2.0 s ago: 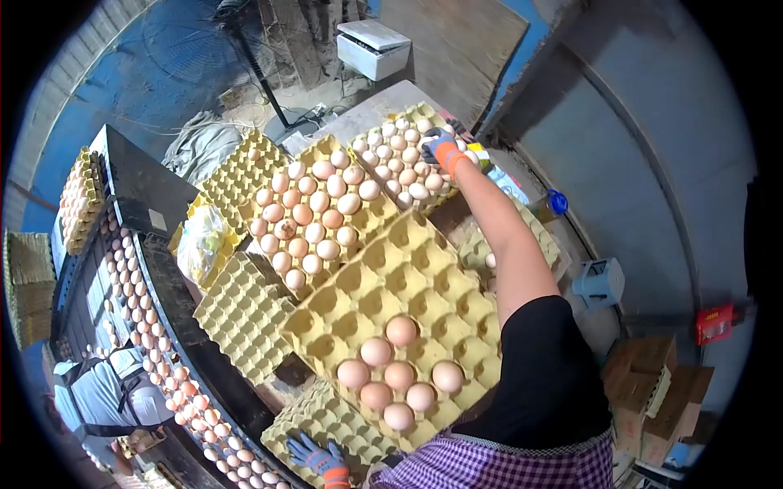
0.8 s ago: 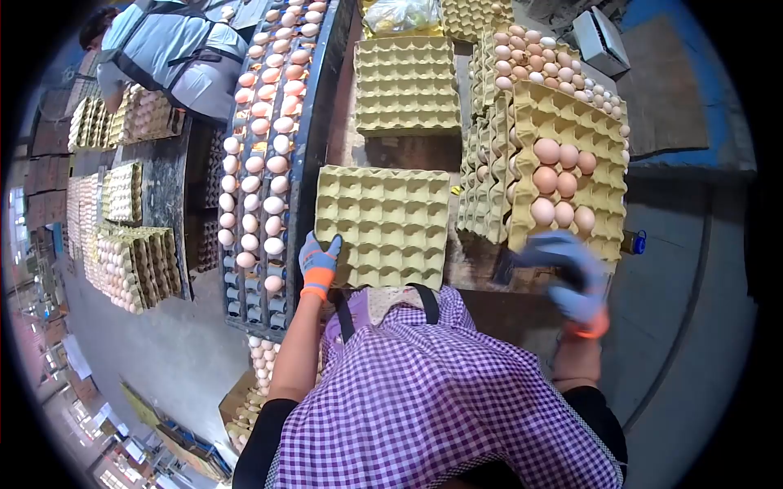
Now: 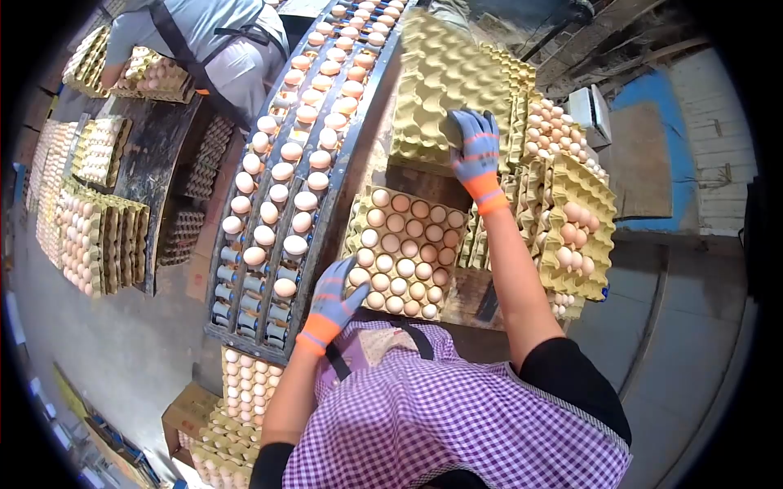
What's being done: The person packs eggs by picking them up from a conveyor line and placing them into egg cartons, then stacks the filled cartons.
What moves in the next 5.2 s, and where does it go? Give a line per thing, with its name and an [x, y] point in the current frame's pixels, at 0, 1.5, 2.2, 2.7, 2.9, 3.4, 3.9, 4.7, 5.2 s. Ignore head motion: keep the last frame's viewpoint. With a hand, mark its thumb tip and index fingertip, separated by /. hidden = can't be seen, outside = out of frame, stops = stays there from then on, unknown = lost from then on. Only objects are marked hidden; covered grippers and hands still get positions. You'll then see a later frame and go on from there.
empty yellow egg tray: [450, 92] [444, 127] stops
light brown egg: [455, 220] [453, 198] [429, 209] [353, 244] [321, 259] [263, 250] [277, 202] stops
pale egg: [380, 198] [351, 219] [363, 232] [369, 241] [299, 273] [255, 267] stops
pale pink egg: [376, 218] [376, 218] [351, 255] [301, 280] [283, 289] [245, 308] [259, 280] stops
pale egg: [369, 237] [369, 237] [369, 237] hidden hidden hidden hidden hidden [398, 233]
left hand: [367, 289]/[352, 258] [355, 202]/[357, 198] [363, 239]/[368, 220] [361, 244]/[358, 228] [292, 286]/[289, 271] [253, 320]/[229, 304] [361, 275]/[357, 250] [412, 243]/[417, 220] [409, 229]/[409, 221]
right hand: [456, 143]/[450, 112] [448, 189]/[442, 183] [422, 218]/[416, 200] [391, 235]/[391, 212] [327, 271]/[315, 243] [269, 280]/[258, 265] [407, 238]/[410, 221] [440, 221]/[443, 202] [440, 239]/[443, 226]

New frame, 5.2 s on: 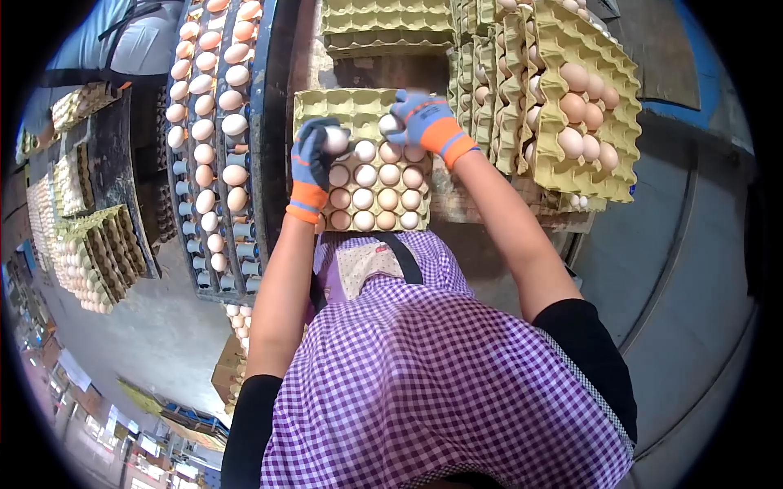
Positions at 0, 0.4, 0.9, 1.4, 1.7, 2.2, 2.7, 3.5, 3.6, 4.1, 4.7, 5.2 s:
pale egg: [334, 139] [327, 156] [319, 178] [311, 201] [230, 267] [231, 237] [231, 237] [231, 237] [231, 237] [231, 237] [231, 237] hidden
cream egg: [314, 200] [314, 200] [314, 200] [314, 200] [314, 200] [314, 200] [314, 200] [313, 223] [313, 226] [301, 224] [303, 220] [232, 273]
left hand: [340, 133]/[343, 122] [390, 157]/[387, 149] [394, 152]/[392, 147] [316, 217]/[303, 190] [249, 271]/[227, 260] [259, 265]/[232, 258] [321, 215]/[306, 185] [322, 240]/[311, 209] [320, 240]/[308, 211] [328, 243]/[319, 221] [336, 243]/[322, 222] [245, 280]/[229, 274]
right hand: [394, 133]/[398, 115] [430, 148]/[431, 129] [417, 170]/[419, 139] [366, 186]/[367, 155] [241, 247]/[227, 219] [223, 142]/[211, 127] [371, 185]/[368, 161] [340, 200]/[339, 183] [346, 209]/[343, 193] [338, 209]/[344, 191] [365, 229]/[357, 222] [284, 232]/[276, 210]

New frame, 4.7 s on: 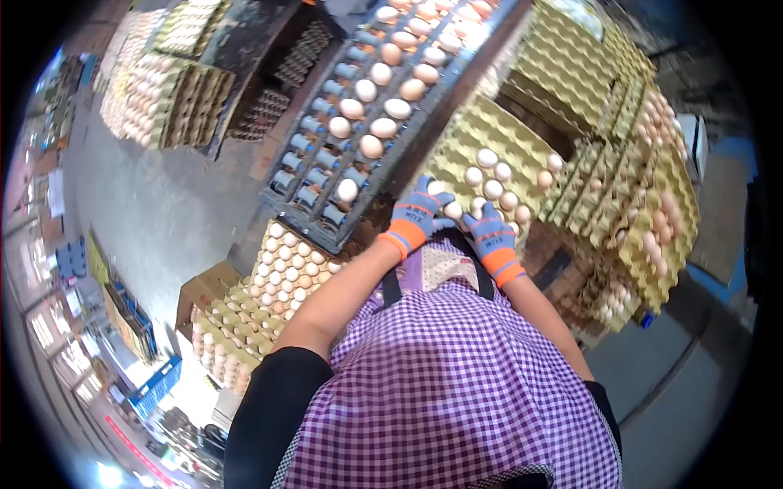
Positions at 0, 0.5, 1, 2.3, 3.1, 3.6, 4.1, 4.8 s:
cream egg: [437, 188] [338, 189] [308, 179] hidden hidden hidden hidden hidden
pale egg: [554, 163] hidden hidden [554, 161] [543, 180] hidden hidden hidden
left hand: [450, 224]/[449, 200] [346, 203]/[330, 189] [321, 198]/[289, 181] [504, 167]/[518, 143] [501, 199]/[510, 184] [492, 183]/[500, 174] [503, 205]/[512, 189] [441, 215]/[437, 195]
right hand: [472, 230]/[468, 220] [422, 185]/[426, 164] [338, 160]/[332, 131] [558, 164]/[573, 156] [547, 189]/[550, 175] [545, 212]/[545, 193] [535, 218]/[529, 204] [529, 229]/[528, 204]

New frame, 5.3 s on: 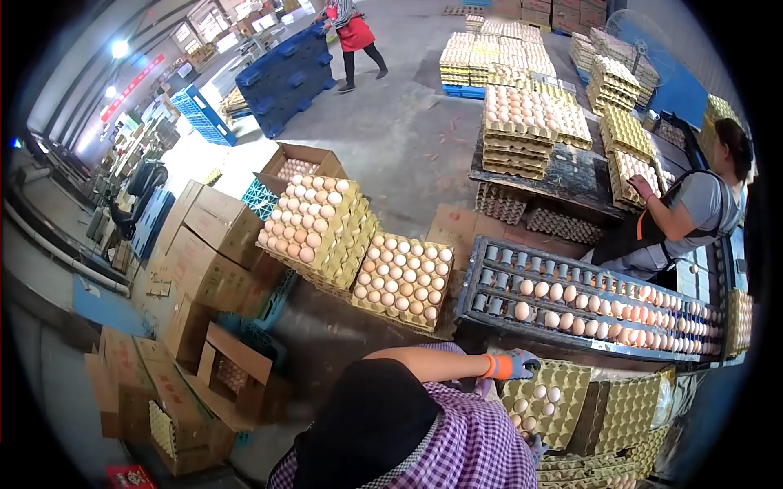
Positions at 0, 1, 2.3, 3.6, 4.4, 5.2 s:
light brown egg: hidden [557, 451] [552, 255] hidden hidden hidden
left hand: [531, 376]/[537, 367] [519, 395]/[528, 385] [534, 265]/[533, 251] [550, 388]/[566, 386] [523, 405]/[531, 402] [496, 420]/[510, 418]
right hand: [525, 440]/[534, 434] [554, 458]/[552, 445] [547, 267]/[559, 254] [534, 446]/[539, 447] [530, 428]/[534, 427] [516, 434]/[528, 429]

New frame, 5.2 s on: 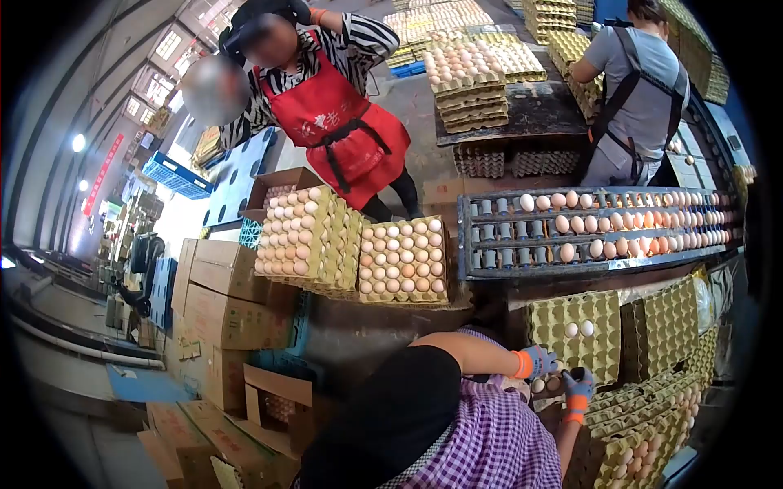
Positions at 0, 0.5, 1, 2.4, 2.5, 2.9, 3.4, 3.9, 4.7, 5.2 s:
white egg: [587, 328] [587, 328] [587, 328] [587, 328] [587, 328] [587, 327] [587, 326] [588, 326] [573, 396] [549, 438]
white egg: hidden hidden hidden [559, 370] [565, 349] [535, 256] [532, 256] [532, 256] [532, 256] hidden
light brown egg: hidden [579, 367] [582, 381] hidden hidden [569, 299] [562, 253] [569, 251] [569, 251] hidden
left hand: [537, 372]/[550, 366] [540, 369]/[549, 364] [542, 372]/[546, 369] [544, 373]/[559, 371] [558, 361]/[568, 353] [533, 260]/[529, 242] [511, 264]/[517, 232] [502, 241]/[499, 222] [583, 330]/[597, 330] [544, 435]/[568, 431]
right hand: [561, 379]/[572, 371] [563, 371]/[570, 370] [587, 385]/[592, 371] [551, 393]/[565, 382] [550, 390]/[564, 380] [565, 302]/[581, 292] [565, 243]/[578, 230] [571, 332]/[585, 324] [593, 392]/[586, 382] [552, 443]/[554, 437]

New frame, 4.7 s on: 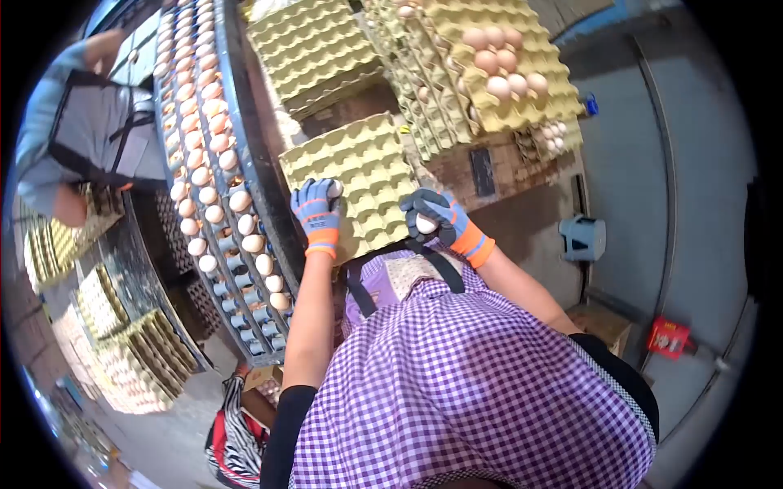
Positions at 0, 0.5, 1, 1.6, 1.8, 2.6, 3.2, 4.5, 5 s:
yellow egg tray: [352, 186] [352, 186] [352, 186] [352, 187] [356, 195] [304, 44] [302, 43] [291, 57] [291, 57]
white egg: [426, 222] [473, 190] hidden hidden hidden hidden hidden hidden hidden
left hand: [337, 199]/[331, 182] [473, 207]/[464, 176] [443, 228]/[434, 217] [364, 223]/[348, 226] [416, 254]/[381, 250] [381, 344]/[373, 343] [348, 274]/[332, 267] [316, 175]/[310, 171] [241, 274]/[227, 276]
right hand: [419, 203]/[406, 211] [481, 192]/[471, 184] [555, 114]/[560, 106] [469, 223]/[464, 191] [420, 257]/[392, 220] [343, 86]/[317, 58] [329, 87]/[319, 61] [335, 165]/[326, 149] [228, 252]/[214, 244]

